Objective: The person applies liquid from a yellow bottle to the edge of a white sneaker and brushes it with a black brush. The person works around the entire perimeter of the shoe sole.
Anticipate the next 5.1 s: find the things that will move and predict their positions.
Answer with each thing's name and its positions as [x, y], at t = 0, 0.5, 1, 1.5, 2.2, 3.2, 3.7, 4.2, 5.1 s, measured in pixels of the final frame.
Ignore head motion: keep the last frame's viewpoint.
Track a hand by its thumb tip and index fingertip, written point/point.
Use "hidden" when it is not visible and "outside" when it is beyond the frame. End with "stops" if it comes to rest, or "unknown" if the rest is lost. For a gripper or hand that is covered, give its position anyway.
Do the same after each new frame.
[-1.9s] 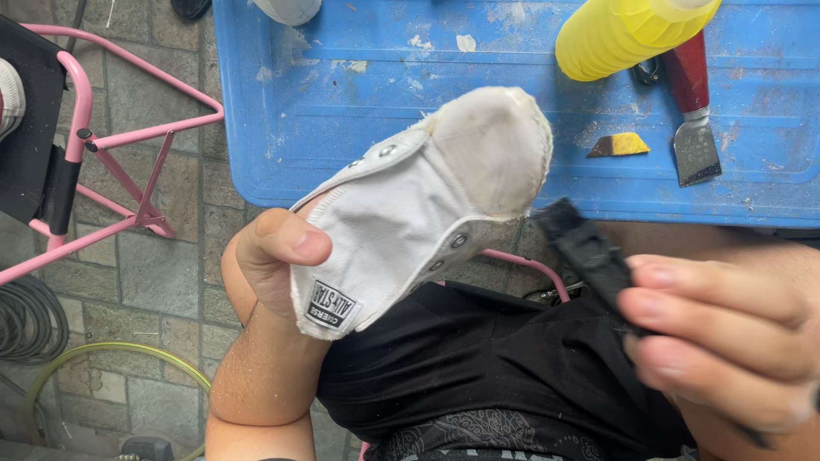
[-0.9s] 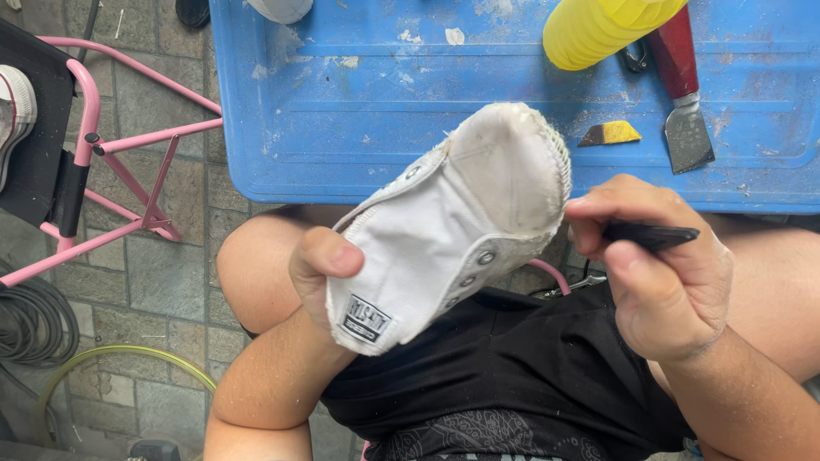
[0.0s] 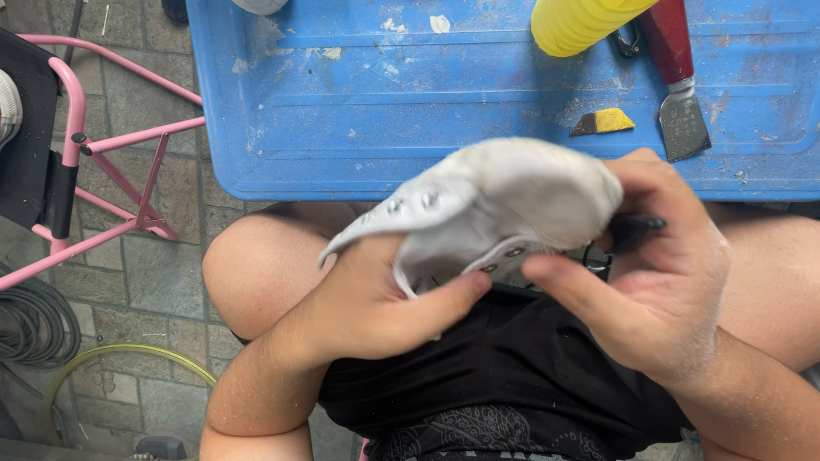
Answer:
white canvas sneaker: [480, 211] [440, 164] [464, 174] [485, 199] [500, 194] [421, 178] [434, 177] [462, 176] [472, 187]
black brush: [633, 229] [581, 245] [616, 250] [664, 204] [665, 199] [571, 158] [583, 121] [691, 158] hidden
yellow squeeze bottle: [583, 20] [583, 20] [583, 20] [583, 20] [583, 20] [583, 20] [591, 10] [730, 57] [701, 55]
left hand: [484, 289]/[494, 214] [413, 328]/[470, 147] [454, 293]/[467, 180] [461, 318]/[469, 216] [471, 326]/[486, 213] [371, 230]/[435, 161] [377, 231]/[444, 147] [428, 238]/[473, 135] [435, 245]/[480, 147]
right hand: [526, 267]/[575, 172] [505, 331]/[526, 204] [546, 300]/[557, 202] [588, 231]/[599, 190] [595, 232]/[606, 191] [686, 50]/[509, 100] [665, 15]/[563, 30] outside/[746, 58] [803, 156]/[749, 63]

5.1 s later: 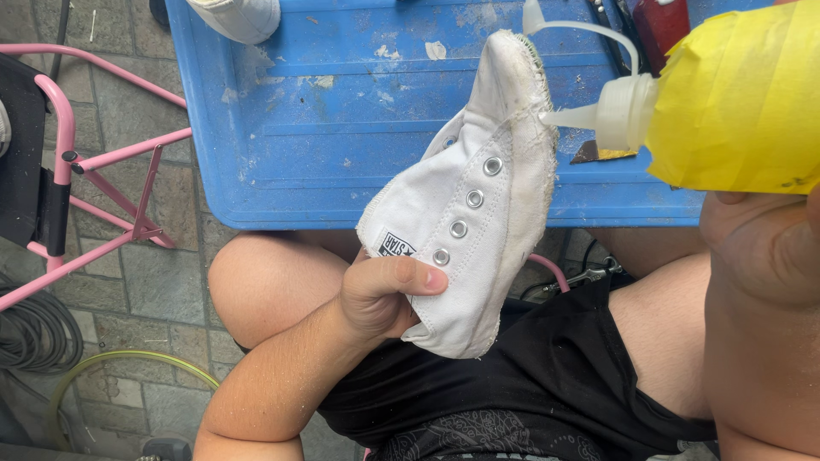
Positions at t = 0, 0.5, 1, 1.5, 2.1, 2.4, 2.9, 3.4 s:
white canvas sneaker: [474, 211] [467, 207] [457, 202] [453, 200] [446, 197] [439, 196] [418, 189] [393, 184]
yellow squeeze bottle: [730, 102] [717, 150] [696, 186] [687, 229] [675, 286] [665, 324] [649, 375] [625, 412]
left hand: [437, 278]/[481, 165] [424, 274]/[477, 159] [421, 272]/[473, 152] [414, 262]/[472, 152] [405, 255]/[465, 190] [398, 252]/[456, 189] [376, 240]/[427, 177] [355, 224]/[409, 158]
right hand: outside/[771, 80] [813, 249]/[797, 90] [797, 247]/[737, 114] [772, 316]/[742, 160] [692, 320]/[671, 211] [733, 296]/[651, 241] [711, 281]/[605, 309] [709, 414]/[681, 325]

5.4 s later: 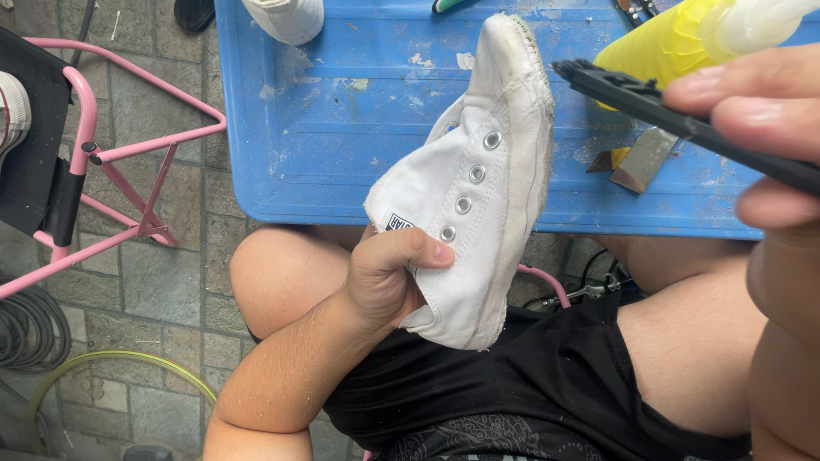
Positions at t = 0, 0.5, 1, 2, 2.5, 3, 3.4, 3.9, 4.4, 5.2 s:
white canvas sneaker: [477, 192] [475, 191] [468, 187] [471, 188] [474, 191] [468, 191] [465, 187] [465, 185] [458, 187] [448, 190]
black brush: [685, 125] [664, 149] [646, 218] [641, 237] [641, 229] [629, 263] [639, 259] [607, 291] [614, 305] [575, 359]
left hand: [437, 255]/[487, 146] [436, 254]/[486, 137] [430, 249]/[487, 134] [430, 245]/[482, 145] [431, 249]/[486, 150] [419, 247]/[474, 184] [422, 253]/[478, 141] [438, 258]/[475, 155] [422, 244]/[467, 164] [409, 242]/[457, 168]
right hand: [778, 198]/[741, 135] [730, 214]/[700, 151] [686, 270]/[680, 215] [704, 267]/[718, 258] [728, 253]/[735, 254] [680, 289]/[710, 292] [669, 300]/[709, 294] [666, 361]/[660, 317] [613, 333]/[662, 335] [599, 385]/[629, 377]

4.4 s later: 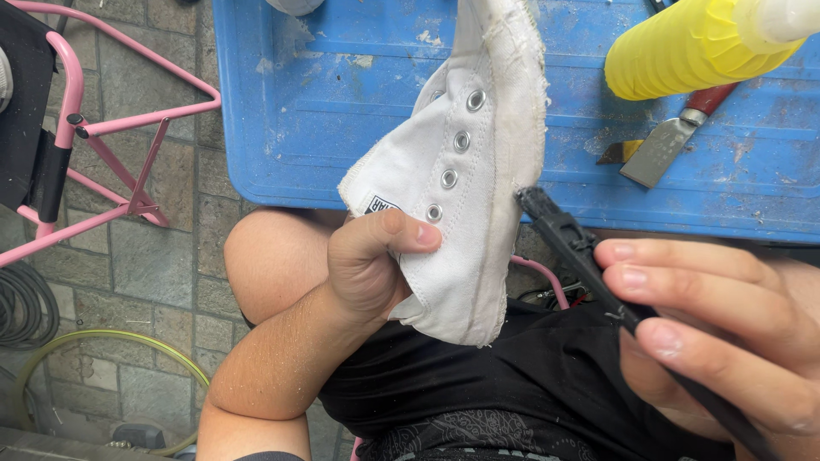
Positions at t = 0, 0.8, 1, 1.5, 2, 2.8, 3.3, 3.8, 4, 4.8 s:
white canvas sneaker: [461, 173] [450, 176] [455, 176] [456, 179] [448, 175] [421, 170] [453, 130] [442, 131] [437, 131] [424, 138]
black brush: [621, 301] [579, 356] [636, 302] [645, 288] [542, 331] [542, 342] [582, 292] [568, 282] [565, 278] [572, 279]
left hand: [422, 233]/[470, 149] [408, 230]/[460, 153] [411, 232]/[471, 160] [409, 235]/[471, 164] [403, 224]/[457, 155] [379, 182]/[433, 114] [377, 74]/[411, 10] [343, 64]/[384, 13] [332, 65]/[376, 15] [321, 79]/[368, 16]
right hand: [618, 330]/[672, 334] [603, 383]/[635, 376] [663, 336]/[698, 346] [681, 309]/[706, 276] [584, 426]/[614, 407] [593, 394]/[613, 403] [627, 357]/[643, 369] [564, 316]/[561, 350] [567, 308]/[557, 337] [575, 299]/[570, 322]

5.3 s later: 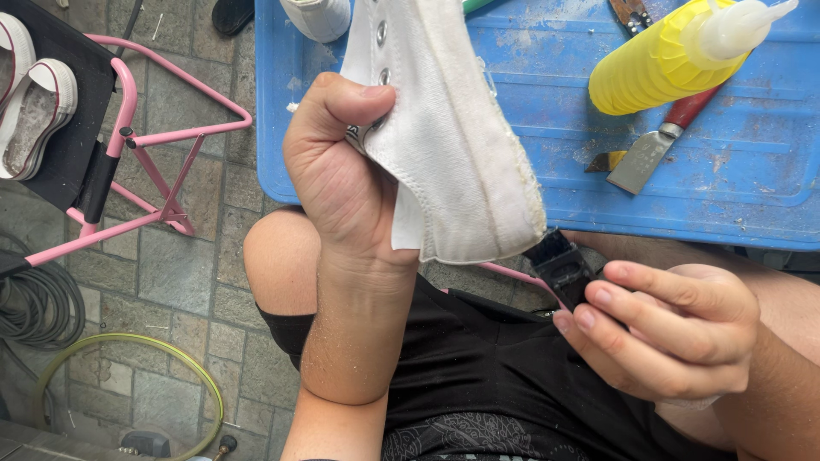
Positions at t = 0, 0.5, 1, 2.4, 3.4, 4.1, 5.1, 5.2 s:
white canvas sneaker: [446, 134] [479, 131] [540, 136] [527, 151] [482, 165] [446, 174] [419, 160] [432, 163]
black brush: [564, 271] [754, 248] [666, 241] [650, 251] [651, 308] [637, 298] [605, 189] [601, 168]
left hand: [370, 95]/[410, 45] [438, 173]/[476, 81] [531, 246]/[519, 142] [552, 274]/[538, 183] [464, 193]/[498, 150] [387, 183]/[444, 161] [435, 292]/[404, 145] [443, 294]/[420, 164]
right hand: [573, 297]/[563, 314] [672, 219]/[652, 215] [599, 302]/[602, 182] [602, 312]/[570, 204] [583, 294]/[591, 225] [584, 290]/[550, 229] [735, 89]/[558, 95] [729, 83]/[557, 76]

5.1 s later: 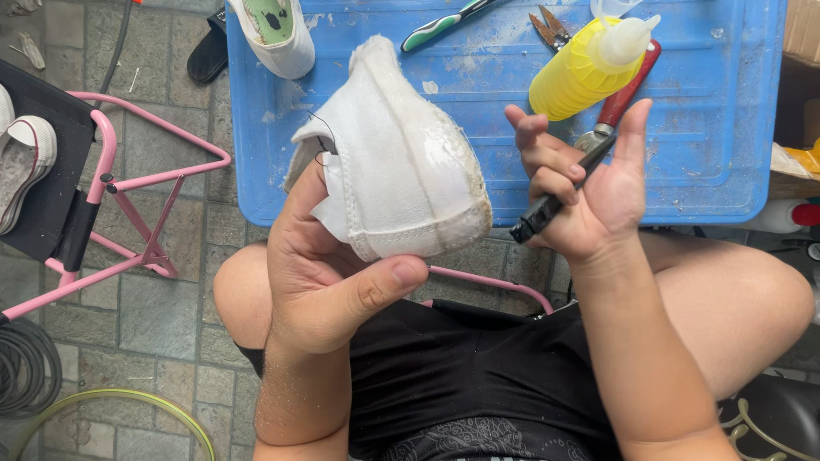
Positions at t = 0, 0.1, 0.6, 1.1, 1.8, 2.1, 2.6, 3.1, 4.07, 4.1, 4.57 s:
white canvas sneaker: [395, 160] [406, 162] [421, 171] [466, 201] [463, 197] [463, 201] [472, 226] [474, 233] [411, 238] [414, 241] [471, 295]
black brush: [564, 190] [559, 174] [572, 190] [598, 189] [655, 186] [656, 191] [660, 194] [610, 174] [561, 155] [562, 159] [725, 311]
yellow squeeze bottle: [587, 68] [587, 68] [676, 82] [726, 206] [712, 229] [710, 259] [697, 282] [699, 226] [594, 67] [596, 69] [587, 156]
left hand: [416, 269]/[382, 151] [423, 271]/[397, 165] [431, 266]/[410, 170] [463, 277]/[442, 163] [456, 263]/[439, 158] [445, 241]/[446, 173] [425, 215]/[461, 173] [431, 210]/[481, 178] [368, 316]/[383, 187] [367, 323]/[382, 188] [477, 412]/[471, 228]
right hand: [655, 98]/[514, 112] [653, 95]/[512, 98] [754, 82]/[661, 77] outside/[755, 150] outside/[752, 169] outside/[756, 188] outside/[749, 208] outside/[705, 157] [653, 81]/[542, 85] [660, 81]/[545, 87] outside/[784, 226]

